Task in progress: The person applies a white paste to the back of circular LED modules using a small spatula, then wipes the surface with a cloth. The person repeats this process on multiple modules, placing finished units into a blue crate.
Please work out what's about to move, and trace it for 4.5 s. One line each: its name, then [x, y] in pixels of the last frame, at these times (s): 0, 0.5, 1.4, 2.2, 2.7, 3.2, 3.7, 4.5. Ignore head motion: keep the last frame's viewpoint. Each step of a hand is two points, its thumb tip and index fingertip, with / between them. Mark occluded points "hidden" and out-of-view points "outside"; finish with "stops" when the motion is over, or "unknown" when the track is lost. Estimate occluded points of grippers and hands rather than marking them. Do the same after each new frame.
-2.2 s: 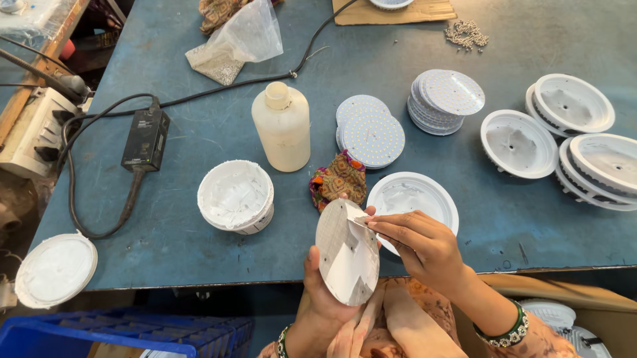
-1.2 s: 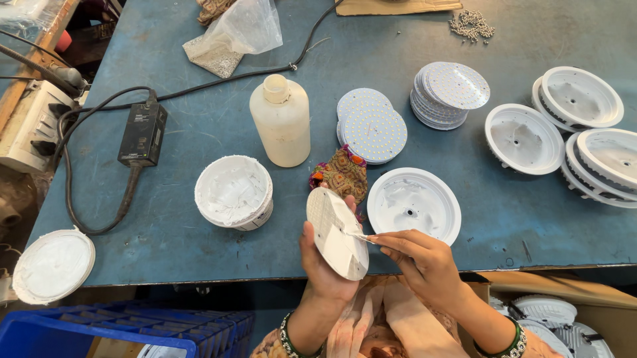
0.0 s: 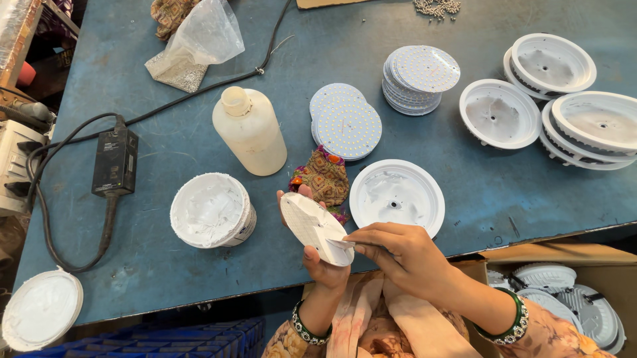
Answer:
round LED module: [317, 229] [319, 222] [348, 231] [353, 235] [349, 237] [346, 236] [340, 233] [334, 229]
small metal spatula: [345, 244] [367, 247] [385, 225] [376, 216] [355, 204] [354, 215] [341, 225] [339, 243]
left hand: [309, 250]/[285, 198] [318, 233]/[286, 191] [321, 234]/[335, 188] [328, 241]/[339, 191] [327, 247]/[340, 198] [335, 247]/[327, 192] [324, 243]/[323, 194] [305, 231]/[323, 192]
right hand: [362, 251]/[347, 239] [376, 251]/[364, 241] [395, 227]/[386, 216] [388, 221]/[380, 209] [367, 215]/[359, 199] [355, 221]/[350, 207] [345, 234]/[335, 216] [358, 262]/[339, 241]

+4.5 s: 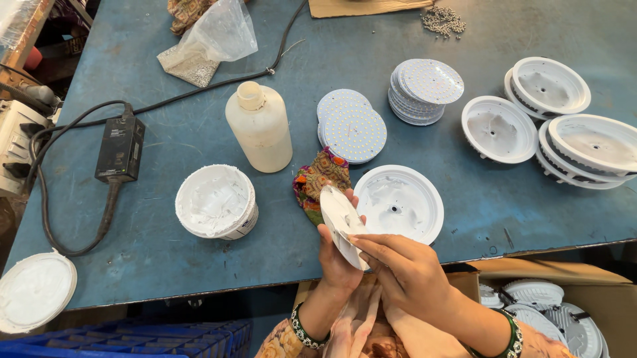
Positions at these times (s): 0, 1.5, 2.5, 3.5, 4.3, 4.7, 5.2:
round LED module: [343, 228] [376, 239] [367, 225] [370, 222] [415, 205] [396, 210] [377, 51]
small metal spatula: [353, 239] [399, 232] [375, 231] [393, 224] [528, 224] [500, 207] [501, 203]
white round lamp housing: [398, 207] [398, 207] [398, 207] [398, 207] [398, 207] [393, 210] [375, 52]
left hand: [316, 227]/[333, 192] [336, 207]/[385, 199] [336, 215]/[362, 181] [338, 203]/[374, 177] [415, 197]/[398, 159] [370, 189]/[353, 191] [342, 73]/[345, 88]
right hand: [371, 259]/[355, 237] [433, 240]/[409, 235] [389, 247]/[382, 230] [413, 240]/[401, 224] [543, 232]/[536, 221] [513, 210]/[512, 203] [514, 207]/[512, 202]

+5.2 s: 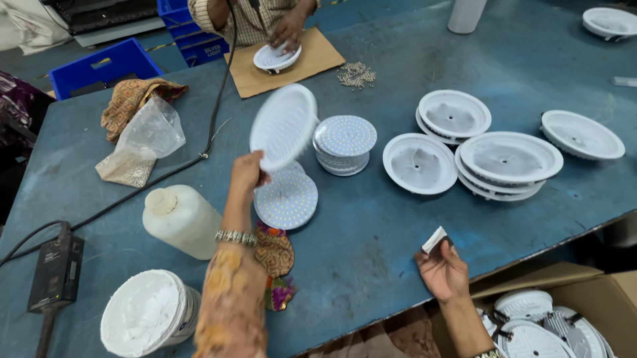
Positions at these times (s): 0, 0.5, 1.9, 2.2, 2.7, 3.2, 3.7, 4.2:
round LED module: [284, 127] [266, 126] [258, 137] stops
small metal spatula: [435, 242] [427, 254] [372, 264] [355, 259] [363, 270] [368, 264] [371, 282] [349, 254]
white round lamp housing: [284, 127] [265, 130] [258, 137] stops
white round lamp housing: [420, 164] [420, 164] [364, 282] stops
left hand: [260, 151]/[267, 163] [291, 133]/[277, 144] [329, 260]/[333, 250] [331, 262]/[335, 251] [325, 260]/[331, 250] stops
right hand: [448, 243]/[444, 238] [443, 251]/[435, 246] [390, 276]/[381, 262] [368, 274]/[357, 257] [381, 295]/[361, 274] [389, 271]/[371, 265] [394, 294]/[372, 279] [357, 262]/[351, 253]

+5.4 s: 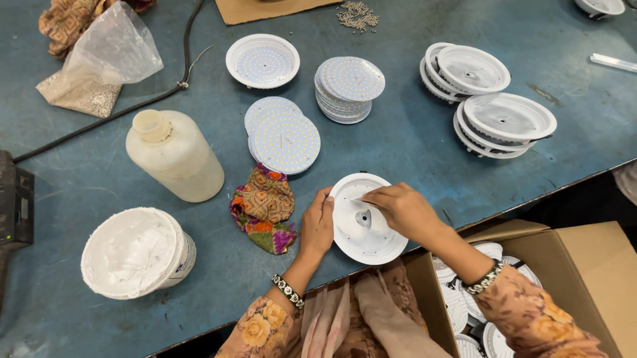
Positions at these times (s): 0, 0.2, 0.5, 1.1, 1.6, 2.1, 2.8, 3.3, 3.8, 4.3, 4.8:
small metal spatula: [361, 202] [355, 220] [364, 212] [396, 206] [410, 207] [372, 215] [366, 223] [398, 217] [403, 209] [188, 237] [131, 245]
white round lamp housing: [368, 219] [368, 219] [365, 217] [357, 209] [365, 227] [355, 227] [356, 227] [358, 216] [343, 207] stops
round LED module: [286, 142] [286, 142] [286, 142] [286, 142] [286, 142] [286, 142] [286, 142] [286, 142] [277, 143] [255, 328] [140, 332]
left hand: [329, 196]/[335, 189] [329, 196]/[335, 189] [329, 196]/[335, 191] [323, 210]/[318, 196] [344, 193]/[337, 191] [324, 212]/[320, 200] [320, 210]/[317, 200] [328, 208]/[315, 197] [307, 168]/[281, 109] outside/[239, 285] outside/[127, 302]
right hand: [381, 209]/[364, 198] [377, 232]/[356, 222] [391, 218]/[370, 208] [405, 216]/[397, 204] [405, 208]/[399, 199] [390, 231]/[373, 216] [384, 238]/[368, 221] [405, 220]/[401, 210] [411, 211]/[408, 201] [213, 239]/[191, 230] [129, 255]/[130, 251]

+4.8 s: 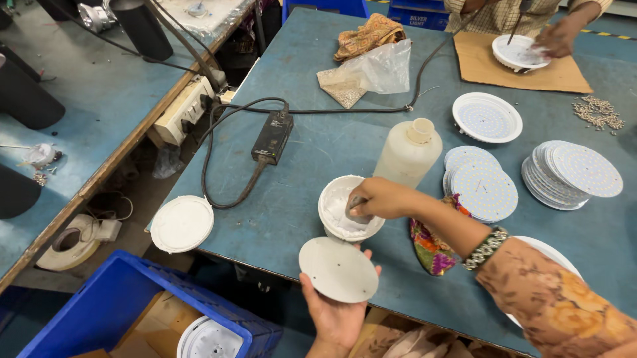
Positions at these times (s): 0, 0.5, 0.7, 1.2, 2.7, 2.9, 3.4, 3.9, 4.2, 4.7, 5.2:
small metal spatula: [357, 208] [360, 200] [362, 192] [397, 302] [506, 328] [501, 344] [514, 327] [514, 323] [509, 339] [516, 323] [517, 339]
round LED module: [338, 270] [339, 272] [345, 279] [382, 301] [476, 308] [472, 309] [485, 308] [491, 312] [484, 310] [492, 316] [481, 308]
left hand: [298, 275]/[335, 244] [297, 276]/[335, 244] [299, 282]/[344, 248] [363, 335]/[353, 246] [424, 274]/[494, 276] [425, 272]/[486, 275] [450, 276]/[493, 269] [458, 277]/[492, 264] [454, 277]/[479, 263] [459, 277]/[496, 270] [437, 268]/[493, 274]
right hand: [355, 214]/[351, 211] [359, 203]/[350, 200] [366, 194]/[356, 192] [427, 327]/[413, 305] outside/[520, 341] outside/[514, 356] [543, 357]/[534, 338] [547, 352]/[534, 333] outside/[528, 351] [553, 350]/[541, 334] outside/[542, 354]

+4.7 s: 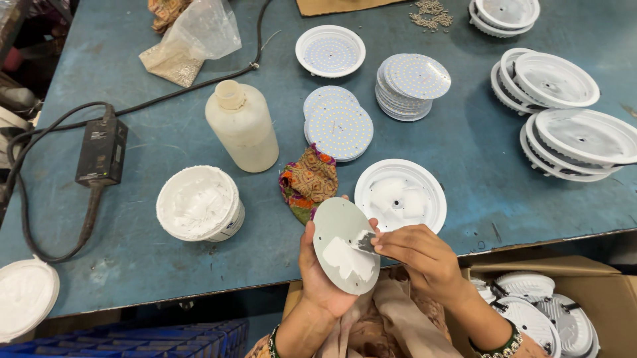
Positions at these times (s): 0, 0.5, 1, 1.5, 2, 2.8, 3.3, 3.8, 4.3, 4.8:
small metal spatula: [366, 243] [368, 257] [366, 257] [357, 244] [368, 254] [190, 193] [202, 190] [243, 162] [251, 231] [306, 228]
round LED module: [346, 246] [340, 240] [329, 240] [338, 244] [324, 243] [236, 274] [250, 268] [260, 258] [259, 252] [288, 255]
left hand: [307, 224]/[345, 201] [292, 221]/[347, 204] [282, 220]/[338, 204] [292, 221]/[342, 199] [278, 225]/[330, 204] [189, 278]/[221, 236] [206, 265]/[241, 227] [209, 252]/[255, 216] [209, 252]/[255, 216] [265, 270]/[278, 211]
right hand: [399, 252]/[384, 244] [397, 270]/[385, 261] [401, 267]/[384, 258] [388, 258]/[375, 247] [404, 264]/[387, 253] [199, 193]/[190, 197] [216, 181]/[203, 181] [256, 155]/[247, 153] [286, 228]/[262, 219] [313, 231]/[307, 219]

